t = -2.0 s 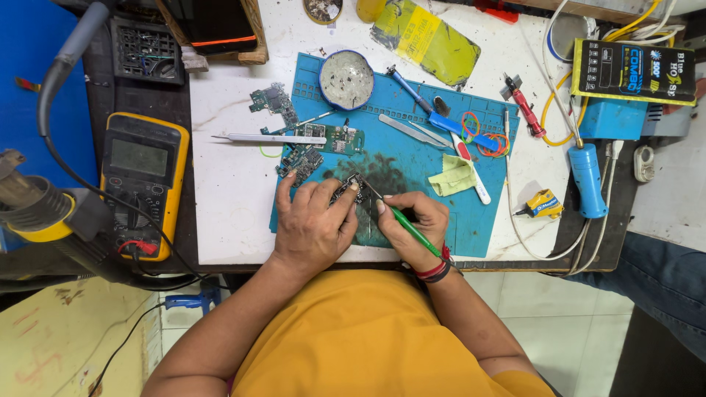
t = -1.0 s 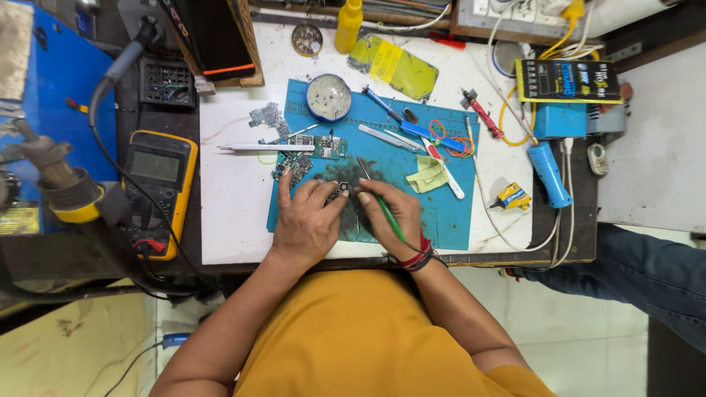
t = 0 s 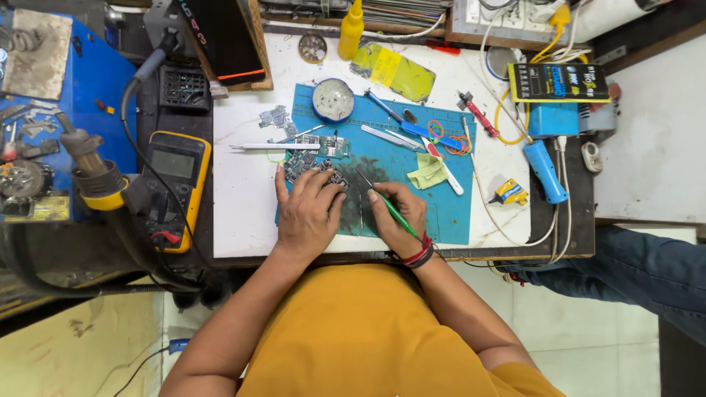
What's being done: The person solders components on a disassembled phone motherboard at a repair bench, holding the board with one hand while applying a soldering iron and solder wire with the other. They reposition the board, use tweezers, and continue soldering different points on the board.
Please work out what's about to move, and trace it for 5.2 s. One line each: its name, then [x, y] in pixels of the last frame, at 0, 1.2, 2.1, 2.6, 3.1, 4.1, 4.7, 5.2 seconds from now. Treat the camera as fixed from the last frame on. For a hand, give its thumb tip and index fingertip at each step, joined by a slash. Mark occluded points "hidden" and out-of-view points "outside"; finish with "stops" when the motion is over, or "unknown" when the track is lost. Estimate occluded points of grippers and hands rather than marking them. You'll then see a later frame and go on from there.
green soldering iron: [397, 215] [393, 220] [394, 221] [394, 221] [394, 221] [394, 221] [405, 216] [420, 201]
right hand: [372, 194]/[377, 187] [366, 204]/[373, 202] [367, 203]/[375, 201] [367, 204]/[374, 202] [366, 204]/[374, 202] [367, 205]/[373, 203] [380, 196]/[385, 193] [394, 183]/[401, 184]

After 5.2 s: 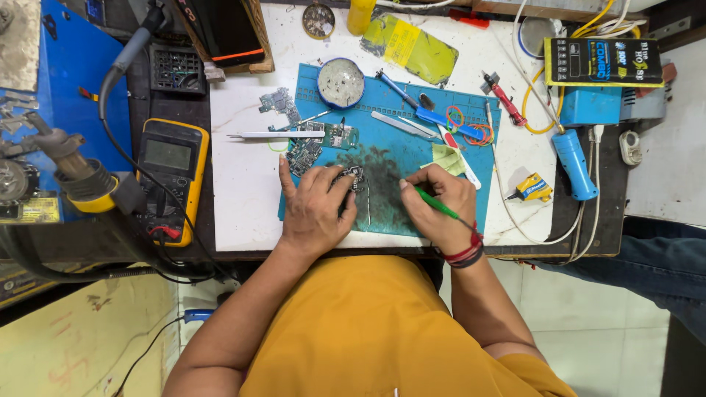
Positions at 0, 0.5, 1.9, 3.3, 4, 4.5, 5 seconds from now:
green soldering iron: [434, 202] [414, 210] stops
left hand: [353, 198]/[351, 179] [358, 197]/[354, 176] [354, 197]/[354, 176] [353, 196]/[353, 175] [265, 146]/[268, 120] [258, 143]/[265, 118] [295, 132]/[286, 119]
right hand: [406, 181]/[413, 182] [385, 188]/[392, 186] stops

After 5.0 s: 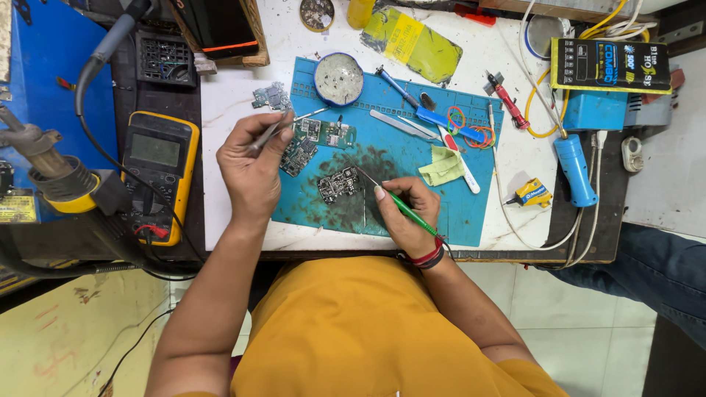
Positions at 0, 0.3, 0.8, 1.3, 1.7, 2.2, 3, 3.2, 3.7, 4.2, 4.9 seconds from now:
long silver tweezers: [268, 132] [272, 109] [296, 105] [294, 104] [279, 130] [308, 173] stops
left hand: [288, 131]/[279, 117] [296, 110]/[290, 97] [317, 104]/[312, 93] [315, 102]/[314, 94] [310, 125]/[306, 119] [331, 172]/[329, 167] stops

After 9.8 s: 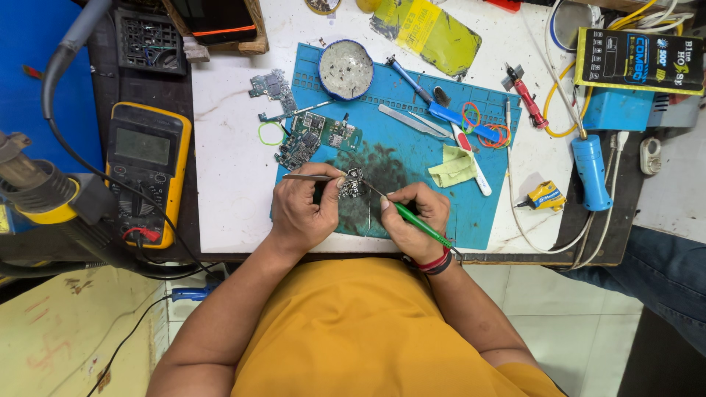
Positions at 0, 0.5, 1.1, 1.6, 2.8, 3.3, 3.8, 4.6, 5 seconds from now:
green soldering iron: [419, 224] [419, 224] [419, 225] [421, 221] outside outside outside [700, 133] [700, 133]
long silver tweezers: [314, 178] [314, 178] [314, 178] [315, 175] [298, 179] [300, 180] [303, 181] [310, 181] [244, 310]
left hand: [341, 177]/[335, 175] [341, 177]/[335, 175] [340, 179]/[336, 178] [339, 176]/[335, 175] [324, 179]/[320, 172] [324, 180]/[322, 172] [327, 181]/[323, 172] [329, 179]/[326, 173] [272, 294]/[259, 291]

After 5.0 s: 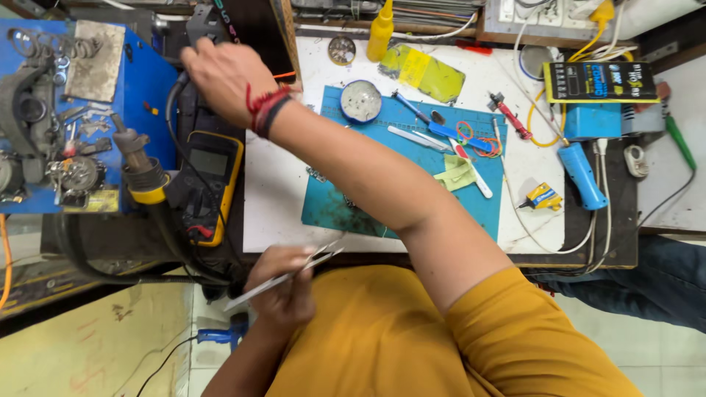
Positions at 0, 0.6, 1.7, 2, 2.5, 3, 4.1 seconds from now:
long silver tweezers: [284, 277] [323, 184] [338, 187] stops
gray-blue soldering iron: [190, 68] [477, 170] [433, 234] [434, 234] [437, 223] [430, 237] [429, 238]
left hand: [307, 266]/[296, 260] [344, 185]/[339, 179] [360, 186]/[355, 182] stops
right hand: [179, 59]/[151, 24] [470, 168]/[476, 149] [397, 205]/[403, 204] [398, 205]/[403, 205] [399, 198]/[408, 191] [396, 204]/[399, 202] [394, 203]/[398, 201]

